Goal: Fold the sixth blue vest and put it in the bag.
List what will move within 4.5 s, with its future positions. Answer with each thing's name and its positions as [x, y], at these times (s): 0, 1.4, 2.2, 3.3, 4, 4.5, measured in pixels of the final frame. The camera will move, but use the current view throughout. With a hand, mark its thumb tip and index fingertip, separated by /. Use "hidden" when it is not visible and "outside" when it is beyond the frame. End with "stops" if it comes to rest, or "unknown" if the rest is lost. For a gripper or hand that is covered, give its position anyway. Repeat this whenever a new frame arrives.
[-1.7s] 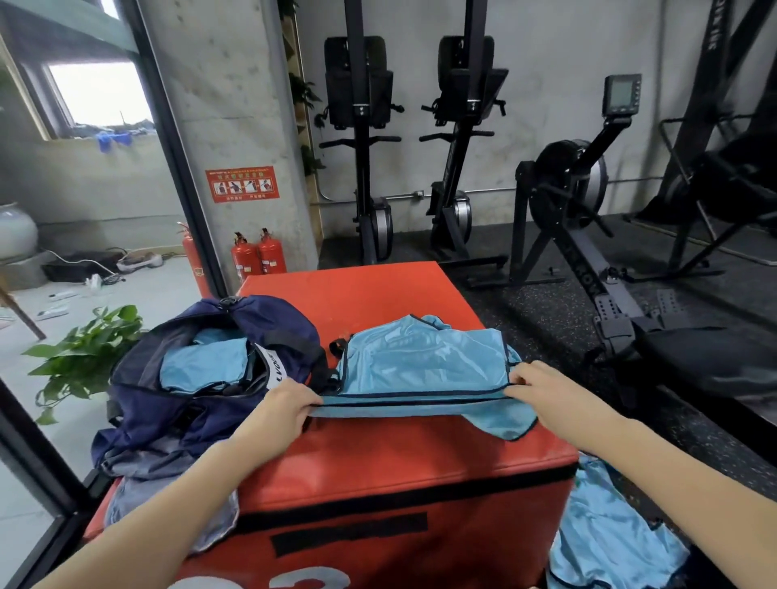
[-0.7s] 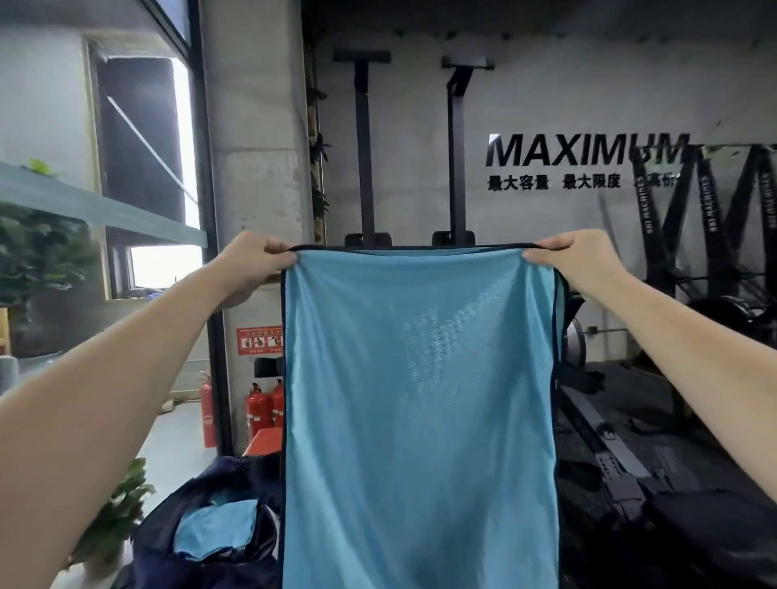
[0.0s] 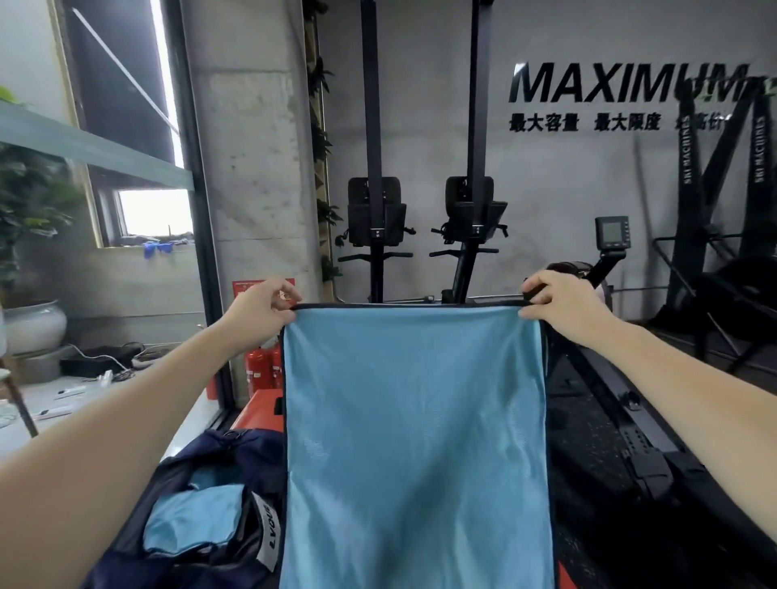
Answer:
light blue vest with black trim: [416, 455] [409, 319] outside outside outside outside
left hand: [291, 316]/[301, 303] [334, 226]/[328, 238] outside [347, 520]/[353, 508] [369, 478]/[373, 475] [348, 469]/[355, 453]
right hand: [517, 315]/[523, 300] [483, 234]/[484, 234] outside [556, 528]/[544, 524] [378, 477]/[384, 471] [387, 477]/[382, 463]

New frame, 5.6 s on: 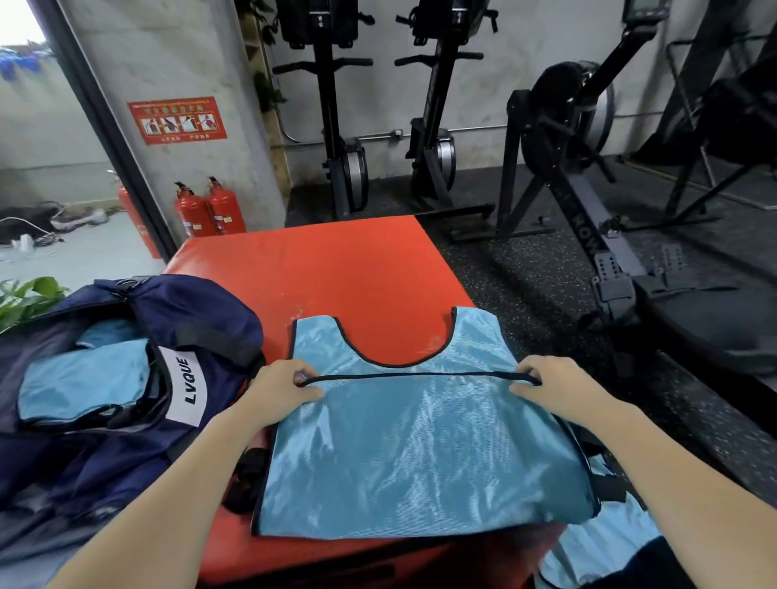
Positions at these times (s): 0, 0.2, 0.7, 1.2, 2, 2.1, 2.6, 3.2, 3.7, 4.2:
light blue vest with black trim: [419, 443] [419, 443] [424, 408] [414, 386] [404, 387] [402, 385] [408, 385] [402, 393] stops
left hand: [325, 393]/[319, 381] [318, 393]/[306, 390] [308, 344]/[307, 330] [296, 314]/[293, 314] [307, 344]/[284, 323] [299, 350]/[285, 328] [318, 412]/[317, 384] [260, 462]/[245, 437] [360, 444]/[356, 408] [341, 426]/[316, 392]
right hand: [510, 388]/[516, 382] [523, 375]/[525, 373] [497, 345]/[500, 340] [496, 301]/[499, 300] [457, 351]/[467, 333] [440, 374]/[448, 356] [425, 436]/[430, 401] [437, 447]/[445, 396] [449, 443]/[466, 392] [498, 416]/[517, 380]

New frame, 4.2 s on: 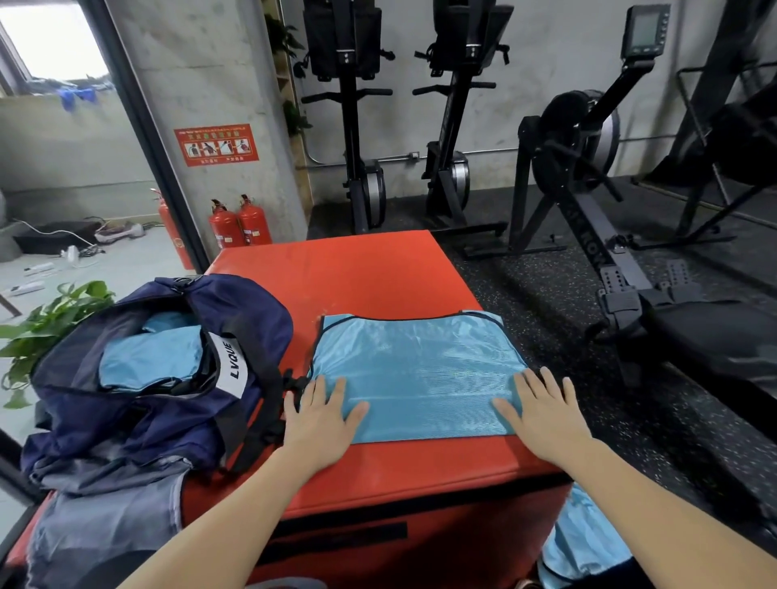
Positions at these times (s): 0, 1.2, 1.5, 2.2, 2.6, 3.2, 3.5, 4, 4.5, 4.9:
light blue vest with black trim: [419, 376] [424, 352] [427, 345] [402, 378] [396, 384] [398, 390] [416, 438] [411, 414] [403, 414] [398, 414]
left hand: [362, 402]/[340, 376] [355, 366]/[337, 348] [336, 336]/[342, 314] [315, 450]/[325, 437] [371, 493]/[364, 468] [355, 489]/[347, 481] [330, 432]/[327, 428] [334, 367]/[334, 363] [343, 367]/[328, 346] [342, 369]/[329, 334]
right hand: [499, 398]/[518, 370] [514, 423]/[514, 426] [466, 422]/[468, 423] [364, 441]/[356, 435] [514, 451]/[489, 440] [512, 448]/[518, 438] [492, 407]/[503, 405] [462, 356]/[461, 358] [396, 360]/[398, 354] [370, 348]/[375, 328]

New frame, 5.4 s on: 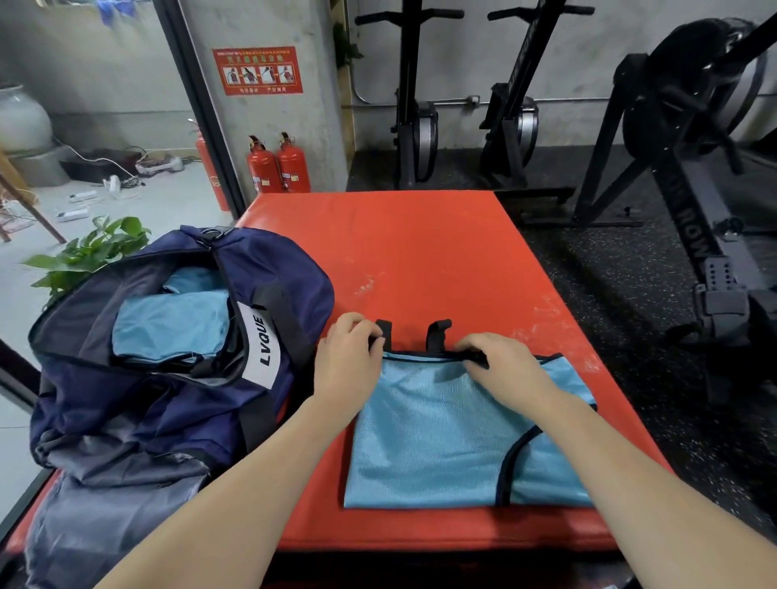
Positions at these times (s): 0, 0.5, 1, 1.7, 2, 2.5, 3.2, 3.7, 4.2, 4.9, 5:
light blue vest with black trim: [461, 431] [474, 435] [473, 420] [470, 391] [463, 400] [455, 398] [455, 394] stops
left hand: [376, 340]/[377, 338] [415, 360]/[403, 359] [417, 351]/[402, 348] [475, 410]/[473, 380] [445, 513]/[426, 442] [438, 483]/[424, 448] [443, 444]/[405, 455] [443, 436]/[410, 454] [441, 472]/[424, 446] [439, 489]/[414, 450] [449, 492]/[417, 449]
right hand: [467, 364]/[454, 349] [502, 364]/[501, 357] [539, 375]/[532, 364] [547, 464]/[534, 451] [546, 501]/[519, 470] [525, 481]/[522, 478] [453, 325]/[482, 297] [463, 323]/[499, 302] [489, 356]/[498, 330] [519, 485]/[513, 472] [518, 473]/[514, 464]

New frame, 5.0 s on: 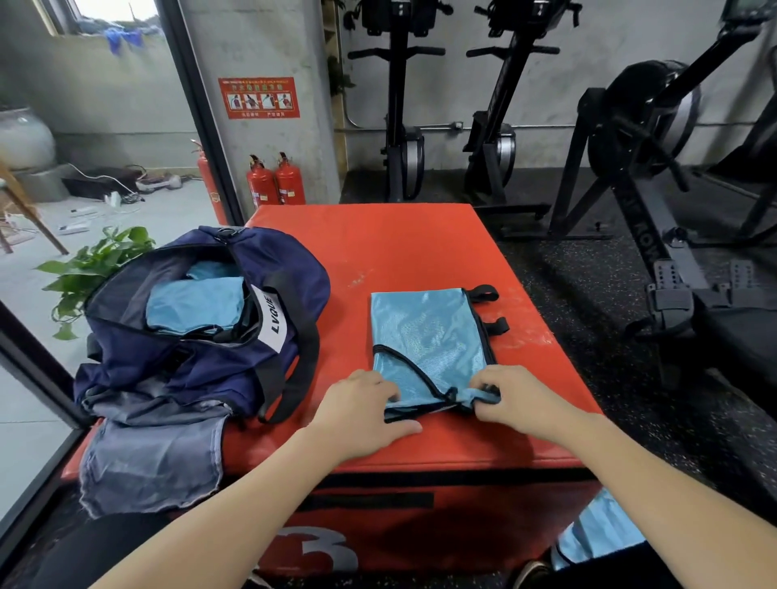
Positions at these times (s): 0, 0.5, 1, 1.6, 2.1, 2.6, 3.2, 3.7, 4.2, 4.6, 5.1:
light blue vest with black trim: [430, 350] [431, 343] [438, 375] [433, 373] [428, 375] [424, 375] [431, 362] [433, 350] [438, 367] [439, 370] [442, 373]
left hand: [422, 423]/[398, 398] [397, 391]/[387, 398] [389, 341]/[366, 356] [377, 365]/[372, 340] [365, 368]/[374, 358] [376, 352]/[398, 348] [404, 389]/[403, 378] [411, 404]/[405, 390] [419, 361]/[414, 360] [406, 342]/[408, 333] [426, 353]/[437, 357]
right hand: [478, 412]/[475, 406] [481, 393]/[487, 390] [469, 344]/[475, 348] [449, 331]/[451, 335] [443, 331]/[451, 336] [423, 342]/[436, 351] [448, 369]/[451, 357] [421, 398]/[424, 399] [469, 372]/[471, 366] [465, 346]/[464, 345] [457, 345]/[463, 345]

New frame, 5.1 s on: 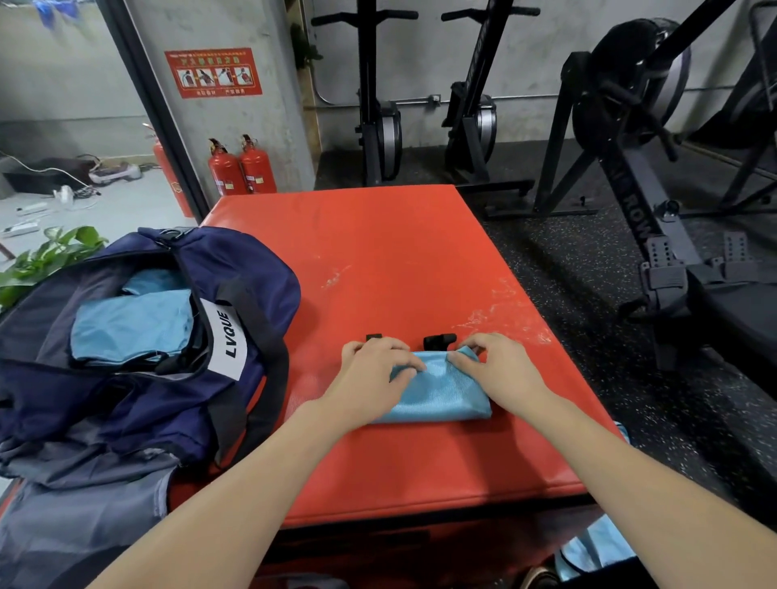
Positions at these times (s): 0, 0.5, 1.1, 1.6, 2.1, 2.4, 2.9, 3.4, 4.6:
light blue vest with black trim: [432, 389] [423, 375] [407, 383] [346, 365] [141, 313] [100, 304] [159, 288] [150, 288] hidden
navy duffel bag: [143, 357] [143, 357] [143, 357] [143, 357] [143, 357] [143, 357] [143, 357] [143, 357] [101, 318]
left hand: [413, 366]/[426, 370] [414, 382]/[391, 405] [389, 373]/[396, 358] [306, 368]/[322, 336] [87, 331]/[73, 304] [59, 318]/[56, 293] [127, 295]/[130, 275] [129, 292]/[131, 276] [19, 241]/[21, 185]
right hand: [448, 354]/[454, 354] [436, 373]/[454, 359] [429, 383]/[414, 371] [384, 370]/[376, 346] [209, 311]/[213, 307] [154, 311]/[124, 311] [172, 293]/[208, 287] [137, 253]/[221, 239] [92, 178]/[165, 180]

